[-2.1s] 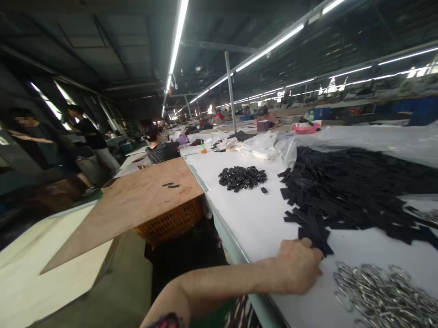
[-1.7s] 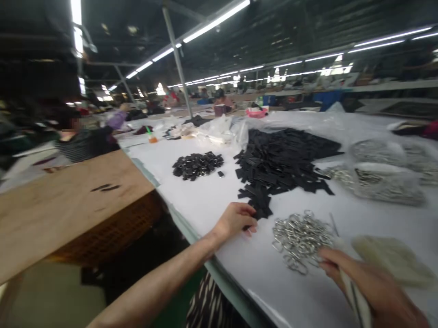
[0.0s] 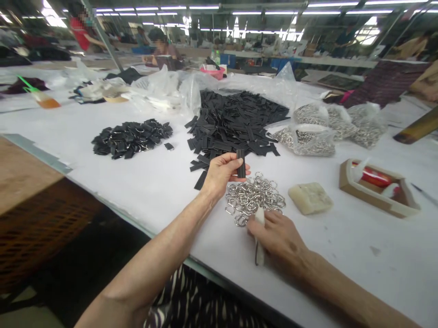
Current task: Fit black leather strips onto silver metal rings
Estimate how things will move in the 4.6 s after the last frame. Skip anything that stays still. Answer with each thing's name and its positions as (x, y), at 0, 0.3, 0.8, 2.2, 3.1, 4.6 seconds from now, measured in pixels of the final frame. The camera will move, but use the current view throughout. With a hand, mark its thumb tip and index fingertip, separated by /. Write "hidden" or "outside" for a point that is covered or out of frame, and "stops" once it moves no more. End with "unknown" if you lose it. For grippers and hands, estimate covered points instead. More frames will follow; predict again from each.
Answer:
white-handled awl: (259, 233) (265, 229) (299, 173) (290, 171) (262, 188) (284, 176)
black leather strip: (241, 164) (247, 173) (257, 182) (261, 187) (245, 168) (257, 167)
silver metal D-ring: hidden hidden (276, 174) (269, 180) (245, 169) (258, 169)
left hand: (245, 162)/(243, 163) (252, 171)/(252, 170) (261, 184)/(266, 183) (260, 189)/(267, 196) (246, 175)/(246, 167) (259, 168)/(261, 176)
right hand: (257, 228)/(251, 233) (262, 221)/(254, 228) (281, 172)/(284, 170) (274, 175)/(278, 173) (255, 186)/(244, 185) (265, 174)/(271, 167)

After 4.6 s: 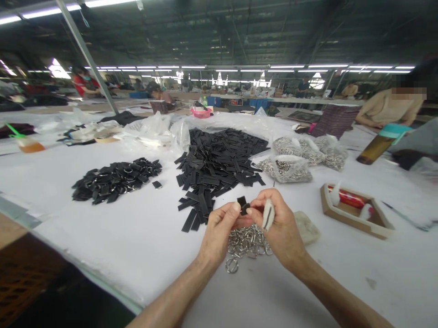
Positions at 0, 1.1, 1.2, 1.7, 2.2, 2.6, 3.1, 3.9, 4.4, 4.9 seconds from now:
white-handled awl: (268, 212) (270, 208) (271, 208) (270, 209) (267, 211) (266, 211) (266, 212) (271, 209) (297, 185) (367, 199)
black leather strip: (243, 205) (243, 206) (244, 206) (246, 209) (244, 210) (244, 211) (244, 211) (244, 214) (246, 215) (250, 216)
silver metal D-ring: (244, 207) hidden hidden hidden (247, 208) (245, 206) (246, 208) (248, 213) (249, 213) (254, 216)
left hand: (244, 207)/(248, 214) (249, 210)/(252, 215) (248, 211)/(251, 214) (251, 214)/(250, 220) (252, 216)/(255, 214) (252, 215)/(255, 215) (254, 215)/(252, 218) (250, 214)/(249, 217) (252, 215)/(250, 216) (255, 217)/(255, 220)
right hand: (251, 212)/(256, 205) (252, 209)/(257, 202) (252, 208)/(258, 202) (255, 211)/(259, 206) (254, 214)/(258, 209) (252, 215)/(258, 210) (253, 214)/(258, 210) (257, 210)/(262, 208) (274, 181)/(270, 174) (324, 195)/(328, 204)

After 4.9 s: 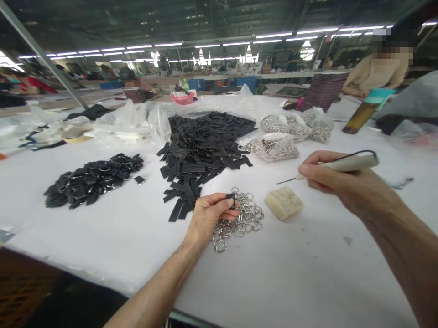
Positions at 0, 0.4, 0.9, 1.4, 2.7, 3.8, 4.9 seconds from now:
white-handled awl: (339, 166) (315, 172) (303, 177) (332, 168) (291, 180) (322, 183) hidden
black leather strip: (231, 200) (229, 200) (230, 201) (237, 204) (243, 210) (238, 209) hidden
silver metal D-ring: (234, 199) (237, 199) (238, 200) (241, 203) (245, 209) (239, 208) hidden
left hand: (235, 199)/(235, 203) (238, 199)/(238, 200) (240, 201)/(239, 203) (239, 203)/(243, 206) (246, 211)/(250, 213) (239, 209)/(241, 216) (90, 182)/(99, 182)
right hand: (299, 168)/(304, 176) (296, 180)/(300, 185) (291, 187)/(293, 189) (299, 174)/(306, 182) (261, 184)/(269, 195) (279, 180)/(281, 175) unknown

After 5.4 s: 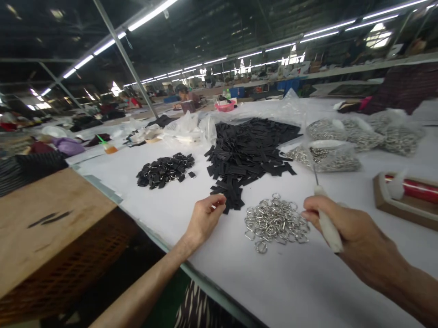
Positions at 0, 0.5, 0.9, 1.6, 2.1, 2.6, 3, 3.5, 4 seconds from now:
white-handled awl: (326, 219) (308, 227) (300, 232) (296, 234) (302, 232) (316, 226) (304, 225) (159, 221) (265, 234)
black leather strip: hidden hidden (229, 205) (267, 203) (265, 205) (283, 220) (250, 253) (192, 271) (233, 255)
left hand: (223, 204)/(227, 201) (223, 205)/(221, 201) (223, 208)/(222, 208) (269, 207)/(268, 203) (268, 205)/(268, 207) (281, 222)/(286, 226) (254, 251)/(257, 255) (192, 277)/(198, 267) (236, 265)/(245, 253)
right hand: (308, 218)/(310, 222) (294, 224)/(299, 231) (289, 231)/(288, 231) (282, 232)/(282, 233) (285, 226)/(288, 229) (297, 218)/(293, 215) (292, 219)/(286, 216) (162, 230)/(144, 225) (242, 237)/(242, 232)

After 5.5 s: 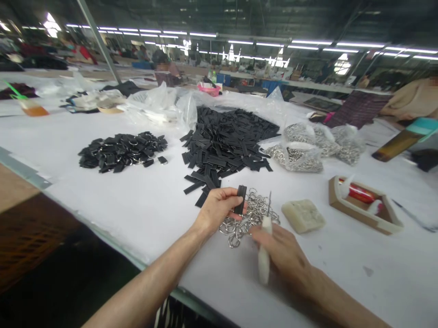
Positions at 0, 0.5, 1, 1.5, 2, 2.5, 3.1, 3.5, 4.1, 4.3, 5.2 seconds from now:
white-handled awl: (265, 246) (276, 194) (280, 196) (256, 213) (264, 212) (269, 200) (270, 198) (270, 198) (270, 201) (273, 199) (268, 202)
black leather strip: (240, 200) (248, 212) (250, 212) (238, 196) (241, 195) (245, 194) (246, 193) (246, 194) (249, 196) (252, 195) (248, 199)
silver metal D-ring: hidden (255, 201) (252, 207) (239, 194) (242, 196) (247, 194) (247, 189) (248, 191) (250, 193) stops
left hand: (245, 199)/(249, 202) (252, 214)/(256, 221) (254, 214)/(255, 196) (241, 200)/(241, 192) (241, 197)/(238, 191) (249, 196)/(249, 198) (254, 200)/(255, 201) (251, 200)/(254, 204) (253, 203)/(259, 203) (250, 201)/(255, 201) (255, 204)/(258, 206)
right hand: (263, 237)/(252, 241) (263, 197)/(264, 191) (264, 194)/(269, 193) (251, 213)/(243, 214) (252, 208)/(249, 203) (255, 200)/(258, 193) (255, 199)/(260, 194) (255, 198)/(259, 194) (259, 202)/(260, 196) (260, 200)/(262, 195) (256, 204)/(259, 201)

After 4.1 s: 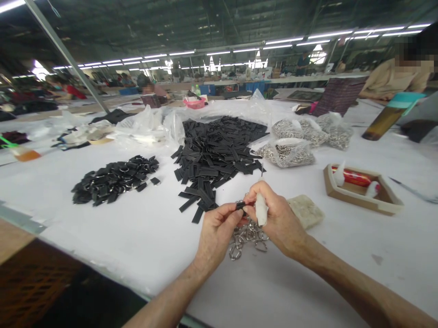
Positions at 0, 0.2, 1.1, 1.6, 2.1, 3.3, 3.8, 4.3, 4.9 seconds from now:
white-handled awl: (261, 207) (264, 204) (260, 208) (261, 208) (261, 207) (342, 184) (334, 188) (359, 188) (300, 183)
black leather strip: (240, 206) (242, 204) (240, 209) (239, 208) (241, 211) (245, 211) (246, 212) (249, 216) (248, 217)
silver metal D-ring: (240, 202) (240, 203) (239, 204) (239, 204) (242, 206) (249, 212) (250, 213) (253, 216) (253, 216)
left hand: (244, 212)/(252, 210) (242, 210)/(247, 209) (247, 213)/(251, 214) (246, 212)/(248, 216) (249, 215)/(251, 220) (251, 212)/(251, 214) (253, 213)/(252, 215) (253, 216)/(257, 221) (254, 220)/(258, 223)
right hand: (251, 210)/(250, 203) (252, 207)/(252, 202) (249, 212)/(251, 208) (248, 211)/(251, 205) (251, 210)/(252, 207) (321, 191)/(321, 195) (317, 196)/(318, 204) (324, 188)/(323, 195) (274, 190)/(274, 198)

